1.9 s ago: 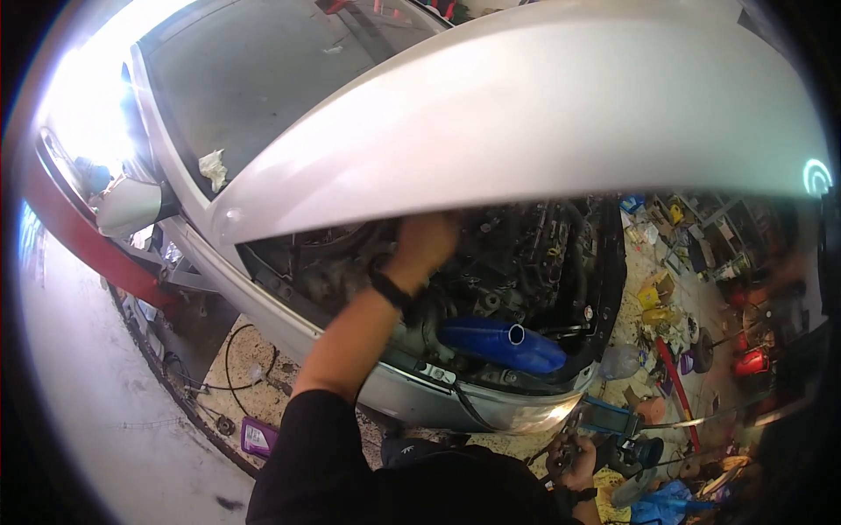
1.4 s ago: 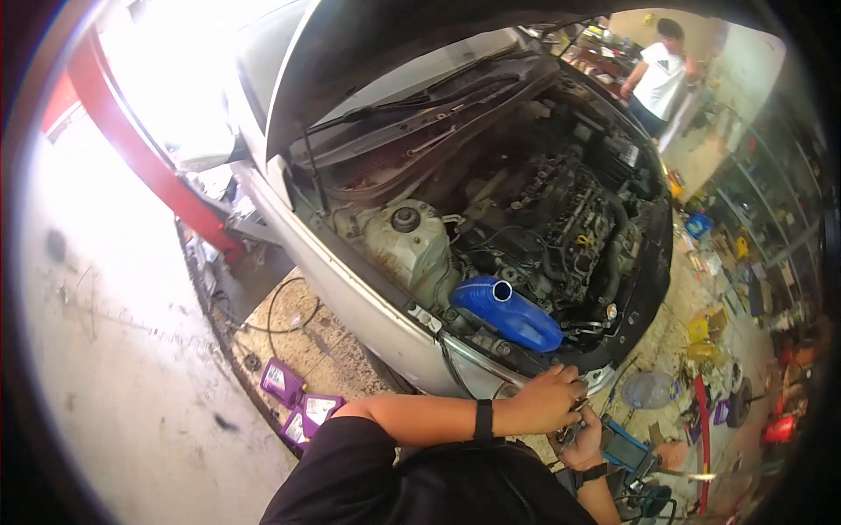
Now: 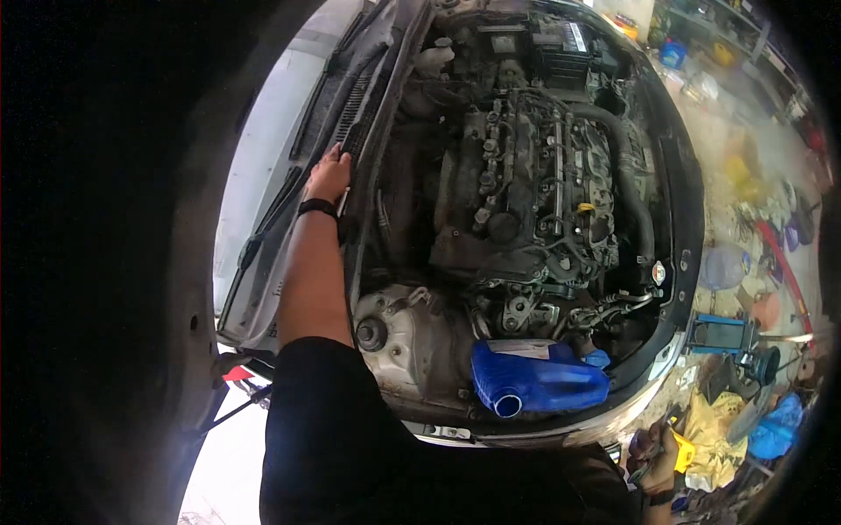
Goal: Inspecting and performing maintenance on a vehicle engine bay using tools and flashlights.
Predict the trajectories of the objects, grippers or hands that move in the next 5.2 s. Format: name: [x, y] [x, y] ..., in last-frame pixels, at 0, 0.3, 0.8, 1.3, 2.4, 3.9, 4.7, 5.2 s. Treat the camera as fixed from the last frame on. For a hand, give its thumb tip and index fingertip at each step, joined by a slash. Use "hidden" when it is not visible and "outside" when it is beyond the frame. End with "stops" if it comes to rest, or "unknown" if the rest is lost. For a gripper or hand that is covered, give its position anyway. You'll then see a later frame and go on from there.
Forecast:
bunch of metal wrenches: [649, 453] [642, 456] [643, 461] [639, 462] [648, 473] [793, 326] [791, 160] [791, 151]
chrome socket adapter: [336, 152] [335, 168] hidden hidden hidden [784, 307] hidden hidden
left hand: [347, 158]/[334, 146] [340, 170]/[330, 162] [352, 156]/[334, 149] [326, 173]/[313, 184] [325, 252]/[315, 250] [788, 287]/[786, 299] [796, 148]/[781, 146] [737, 91]/[727, 99]
right hand: [671, 422]/[656, 437] [667, 415]/[653, 430] [665, 428]/[649, 441] [663, 427]/[648, 440] [673, 440]/[659, 452] [794, 318]/[791, 315] [789, 153]/[784, 152] [789, 144]/[787, 143]

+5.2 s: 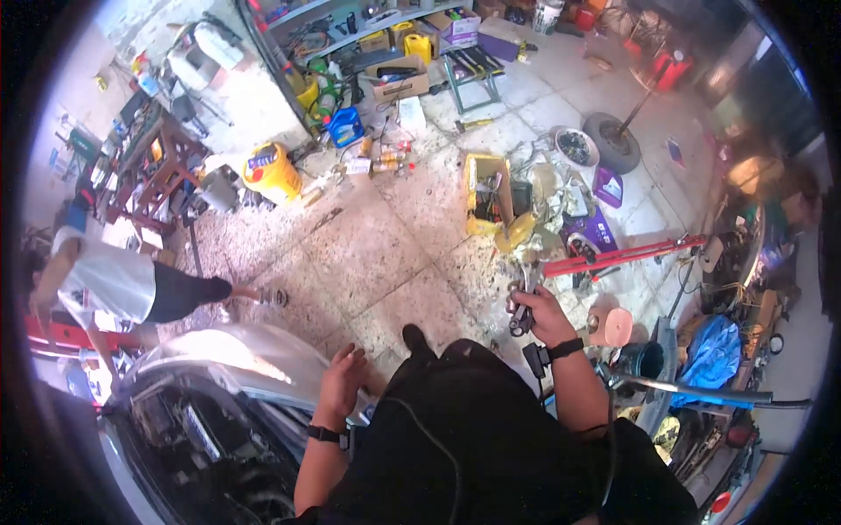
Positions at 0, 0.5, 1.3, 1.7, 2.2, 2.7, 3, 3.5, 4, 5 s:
bunch of metal wrenches: [524, 302] [529, 210] [483, 201] hidden hidden hidden hidden hidden hidden hidden
left hand: [349, 350]/[353, 340] [342, 269]/[334, 256] [390, 365]/[392, 367] [350, 416]/[356, 414] [292, 425]/[296, 424] [97, 390]/[76, 405] [77, 379]/[65, 385] [156, 467]/[160, 479] outside [193, 522]/[192, 519]
right hand: [517, 289]/[514, 283] [518, 196]/[520, 196] [477, 195]/[478, 201] [347, 182]/[351, 186] [177, 240]/[179, 241] [99, 357]/[101, 359] [103, 416]/[105, 417] [135, 390]/[126, 388] stops

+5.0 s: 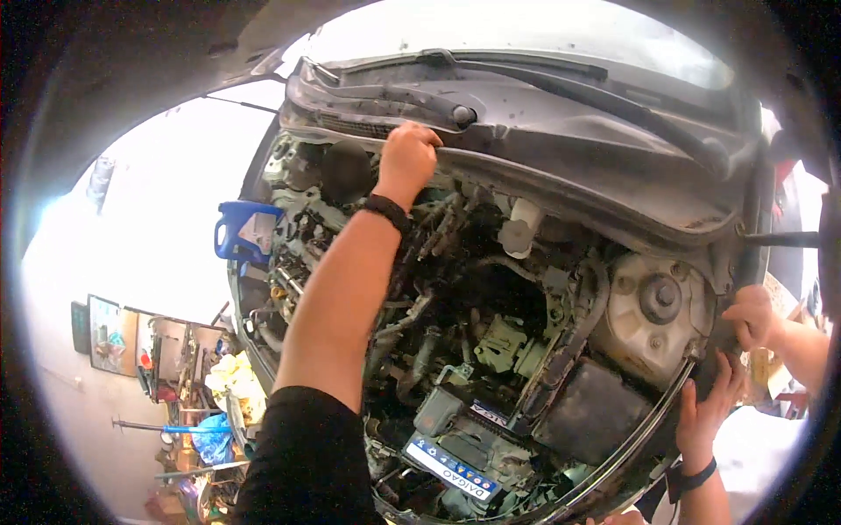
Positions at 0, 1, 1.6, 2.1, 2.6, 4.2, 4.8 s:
small metal socket bit: [434, 142] [447, 505] outside outside outside hidden outside
left hand: [428, 144]/[438, 142] [444, 503]/[445, 491] outside outside outside outside outside
right hand: [692, 384]/[724, 355] [687, 368]/[717, 342] [674, 407]/[696, 375] outside outside unknown

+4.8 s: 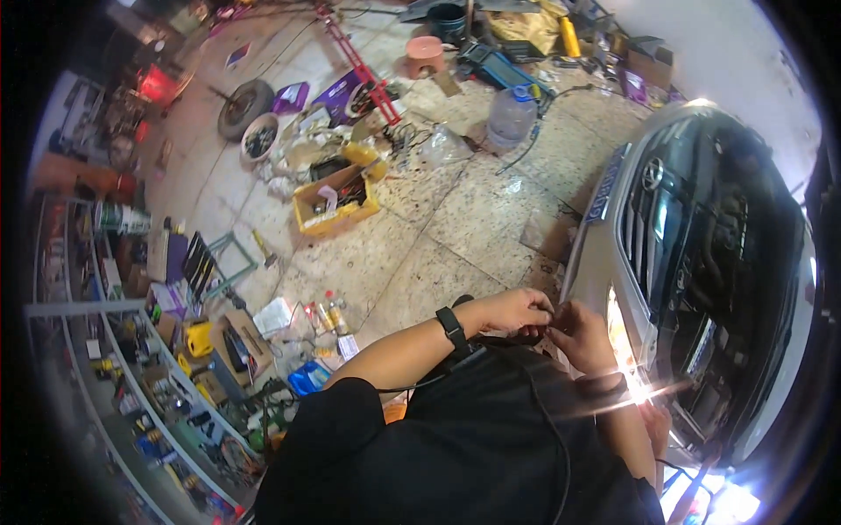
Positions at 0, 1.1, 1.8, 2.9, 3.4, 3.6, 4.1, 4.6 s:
small metal socket bit: [552, 319] [598, 379] [657, 313] [651, 257] hidden hidden hidden hidden
left hand: [548, 317]/[548, 317] [443, 253]/[441, 257] [524, 203]/[514, 205] [581, 92]/[577, 95] [603, 98]/[597, 100] [613, 103]/[607, 105] [578, 19]/[569, 7] [590, 80]/[582, 60]
right hand: [550, 332]/[559, 321] [600, 379]/[596, 376] [667, 308]/[662, 307] [659, 256]/[654, 262] [686, 346]/[675, 347] [680, 352]/[667, 353] [659, 342]/[660, 358] [656, 343]/[658, 362]

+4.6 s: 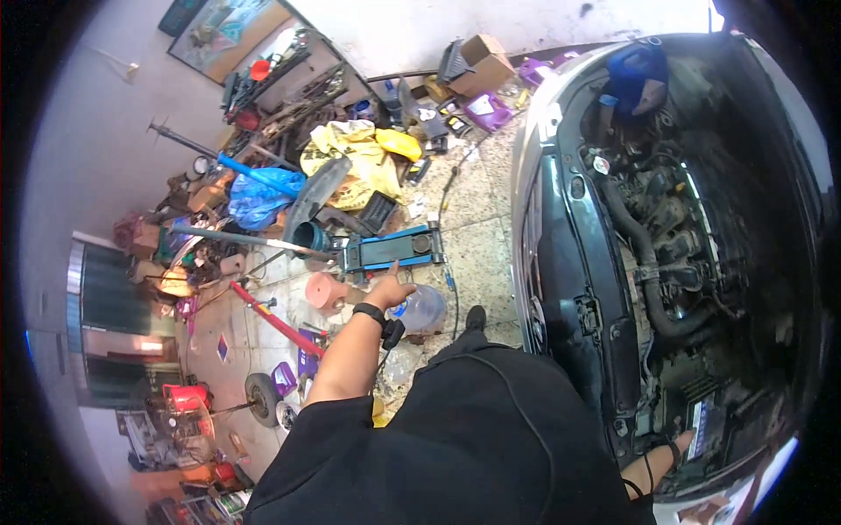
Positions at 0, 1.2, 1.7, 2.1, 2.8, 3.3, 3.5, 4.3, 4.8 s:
left hand: [407, 284]/[387, 259] [425, 307]/[413, 283] [415, 290]/[407, 272] [392, 302]/[388, 296] [395, 269]/[394, 268] [395, 274]/[393, 274] [397, 274]/[394, 273] [392, 273]/[390, 274] [389, 279]/[388, 279]
right hand: [668, 406]/[684, 411] [667, 426]/[662, 421] [657, 355]/[663, 352] [600, 341]/[624, 333] [612, 338]/[638, 340] [614, 327]/[626, 328] [610, 327]/[640, 331] [625, 331]/[631, 330] [625, 329]/[627, 331]

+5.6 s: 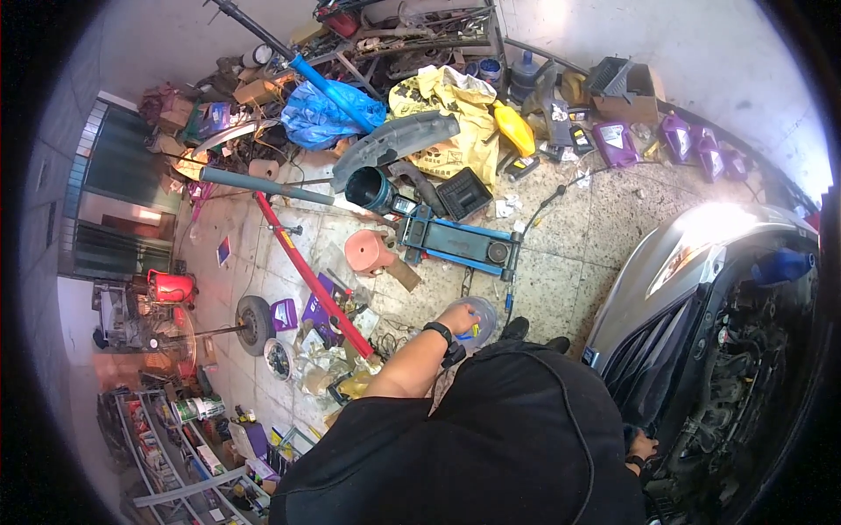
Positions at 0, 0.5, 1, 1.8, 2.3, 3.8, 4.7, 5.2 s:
blue plastic oil bottle: [782, 266] [782, 266] [782, 266] [782, 266] [782, 266] [784, 271] [764, 403] [518, 431]
left hand: [480, 319]/[473, 314] [469, 314]/[466, 311] [461, 293]/[461, 289] [602, 246]/[603, 233] [716, 266]/[734, 265] [781, 263]/[782, 254] [758, 389]/[749, 411] [665, 402]/[652, 412]
right hand: [641, 434]/[640, 430] [628, 430]/[647, 440] [630, 431]/[650, 444] [638, 419]/[652, 436] [660, 387]/[663, 414] [657, 385]/[661, 412] [750, 401]/[748, 424] [506, 430]/[501, 429]

